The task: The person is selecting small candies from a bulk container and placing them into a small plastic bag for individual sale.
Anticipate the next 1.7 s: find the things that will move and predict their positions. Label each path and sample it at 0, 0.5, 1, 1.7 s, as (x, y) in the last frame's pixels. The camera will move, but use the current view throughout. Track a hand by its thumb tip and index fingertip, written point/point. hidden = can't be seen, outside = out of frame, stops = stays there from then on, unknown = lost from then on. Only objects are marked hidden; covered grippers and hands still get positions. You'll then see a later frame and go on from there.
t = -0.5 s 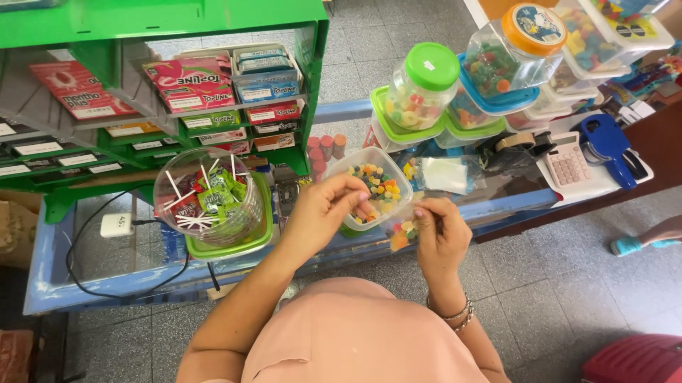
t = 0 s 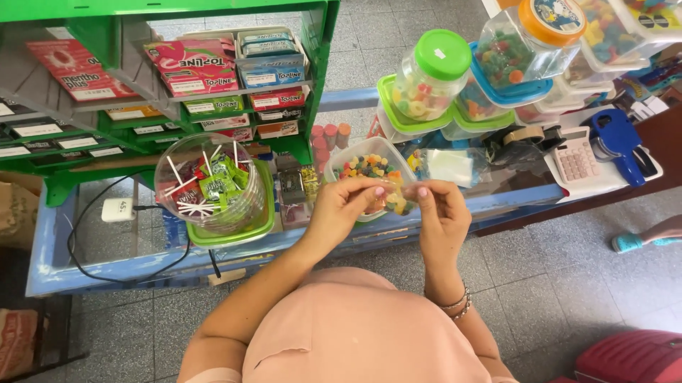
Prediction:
small clear plastic bag of candies: (396, 199) (396, 207) (391, 212) (394, 217)
left hand: (384, 190)/(390, 185) (381, 199)/(388, 188) (366, 202)/(378, 210) (388, 223)/(392, 207)
right hand: (421, 184)/(416, 186) (408, 198)/(409, 191) (409, 201)/(403, 211) (424, 206)/(414, 193)

